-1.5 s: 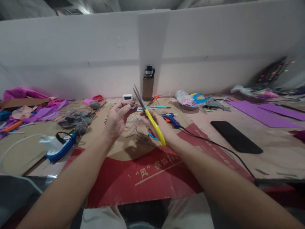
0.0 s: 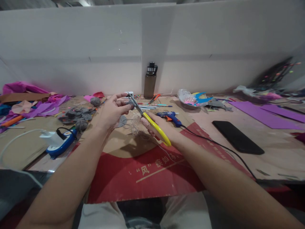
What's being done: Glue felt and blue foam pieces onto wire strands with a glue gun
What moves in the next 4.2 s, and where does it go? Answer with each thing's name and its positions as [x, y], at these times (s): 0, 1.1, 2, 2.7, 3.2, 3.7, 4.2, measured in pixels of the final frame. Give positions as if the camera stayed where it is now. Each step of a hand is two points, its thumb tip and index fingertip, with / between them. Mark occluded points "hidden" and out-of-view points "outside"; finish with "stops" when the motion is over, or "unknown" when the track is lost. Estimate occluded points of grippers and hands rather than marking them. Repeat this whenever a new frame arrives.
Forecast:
scissors with yellow and red handles: [145, 116] [145, 116] [159, 105] [160, 105] [147, 112] [145, 116] [145, 116]
small gray felt piece: [132, 104] [132, 103] [140, 110] [141, 110] [129, 101] stops
left hand: [133, 106]/[128, 95] [134, 106]/[130, 98] [143, 113]/[142, 107] [144, 113]/[142, 108] [132, 105]/[131, 102] [132, 106]/[131, 102] [133, 107]/[132, 105]
right hand: [139, 120]/[142, 123] [139, 120]/[142, 122] [145, 114]/[150, 104] [151, 113]/[153, 101] [141, 115]/[143, 114] [140, 122]/[144, 124] [139, 123]/[146, 125]

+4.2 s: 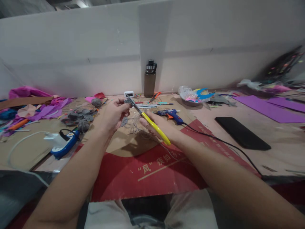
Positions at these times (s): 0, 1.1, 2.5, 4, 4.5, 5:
scissors with yellow and red handles: [144, 115] [144, 116] [145, 114] [146, 111] [145, 112] [148, 109]
right hand: [138, 123]/[146, 124] [138, 122]/[143, 124] [139, 119]/[143, 121] [141, 116]/[142, 117] [140, 117]/[142, 119] [142, 113]/[143, 113]

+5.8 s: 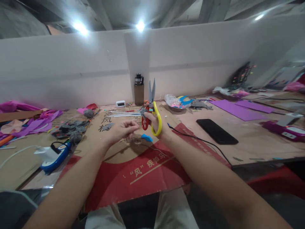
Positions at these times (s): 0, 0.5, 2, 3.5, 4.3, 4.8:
scissors with yellow and red handles: [152, 108] [158, 105] [139, 115] [134, 123] stops
small gray felt piece: [143, 111] [149, 108] [123, 115] [117, 115] stops
left hand: [140, 128]/[140, 131] [127, 130]/[126, 139] [122, 114]/[118, 116] [119, 114]/[113, 115] stops
right hand: [143, 112]/[144, 108] [149, 109]/[153, 103] [132, 120]/[134, 117] [131, 131]/[133, 122] [130, 131]/[134, 120] [131, 129]/[135, 120]

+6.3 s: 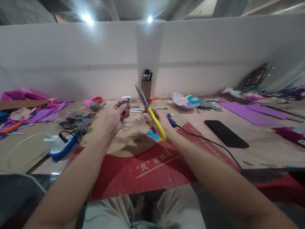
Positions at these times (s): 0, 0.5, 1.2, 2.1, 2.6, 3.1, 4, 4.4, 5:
scissors with yellow and red handles: [149, 111] [144, 114] [145, 114] [144, 114] [157, 107] [154, 108] [149, 109] [145, 112] [146, 113]
small gray felt piece: [126, 103] [127, 104] [132, 108] [131, 108] [136, 111] [142, 116] [132, 106] [130, 106] [130, 108]
left hand: [130, 104]/[128, 103] [131, 104]/[127, 106] [135, 110]/[136, 108] [135, 109]/[134, 107] [140, 112]/[138, 114] [146, 119]/[143, 120] [136, 109]/[133, 101] [133, 107]/[130, 102] [133, 109]/[129, 101]
right hand: [144, 115]/[142, 113] [140, 121]/[140, 118] [141, 121]/[145, 109] [139, 123]/[142, 109] [147, 113]/[149, 104] [145, 116]/[147, 105] [143, 114]/[145, 109] [145, 118]/[146, 108] [149, 120]/[147, 110]

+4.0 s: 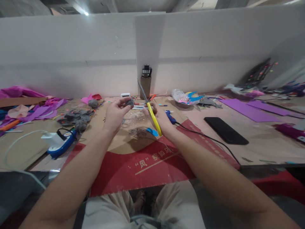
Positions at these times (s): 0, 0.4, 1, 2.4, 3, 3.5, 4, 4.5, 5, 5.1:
scissors with yellow and red handles: [148, 106] [144, 109] [145, 110] [145, 111] [144, 112] [152, 105] [155, 103] [152, 103] [156, 104] [156, 103]
small gray felt piece: [131, 103] [129, 103] [129, 105] [126, 104] [126, 105] [131, 103] [140, 107] [143, 109] [135, 108] [135, 108]
left hand: [134, 106]/[131, 98] [131, 104]/[128, 98] [132, 106]/[127, 98] [130, 105]/[129, 101] [126, 103]/[124, 103] [130, 104]/[129, 102] [138, 108]/[138, 106] [144, 111]/[143, 109] [139, 110]/[138, 107] [138, 110]/[138, 105]
right hand: [141, 111]/[144, 106] [144, 115]/[145, 105] [148, 117]/[146, 107] [149, 117]/[146, 106] [148, 116]/[145, 106] [147, 107]/[148, 106] [146, 106]/[149, 100] [145, 111]/[147, 102] [148, 105]/[150, 104] [148, 105]/[150, 103]

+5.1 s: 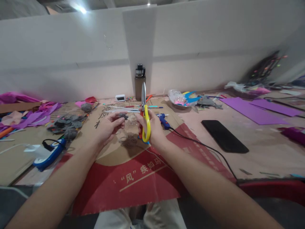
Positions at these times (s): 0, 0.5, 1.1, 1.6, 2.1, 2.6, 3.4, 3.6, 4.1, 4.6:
scissors with yellow and red handles: [145, 111] [140, 111] [140, 114] [143, 112] [144, 114] [134, 117] [142, 112] [138, 115] [133, 119] [135, 118]
small gray felt piece: [122, 117] [127, 119] [119, 115] [128, 124] [129, 119] [115, 110] [124, 118] [118, 114] [115, 118] [117, 118]
left hand: [126, 119]/[126, 113] [127, 120]/[126, 119] [119, 115]/[119, 111] [129, 119]/[132, 120] [132, 122]/[129, 124] [118, 112]/[116, 113] [128, 120]/[128, 120] [121, 115]/[120, 114] [121, 116]/[118, 115] [120, 117]/[118, 117]
right hand: [135, 114]/[139, 110] [131, 120]/[136, 108] [131, 122]/[134, 113] [130, 121]/[134, 108] [132, 121]/[136, 112] [133, 128]/[130, 114] [134, 119]/[137, 111] [135, 122]/[135, 111] [136, 125]/[133, 116] [139, 124]/[135, 113]

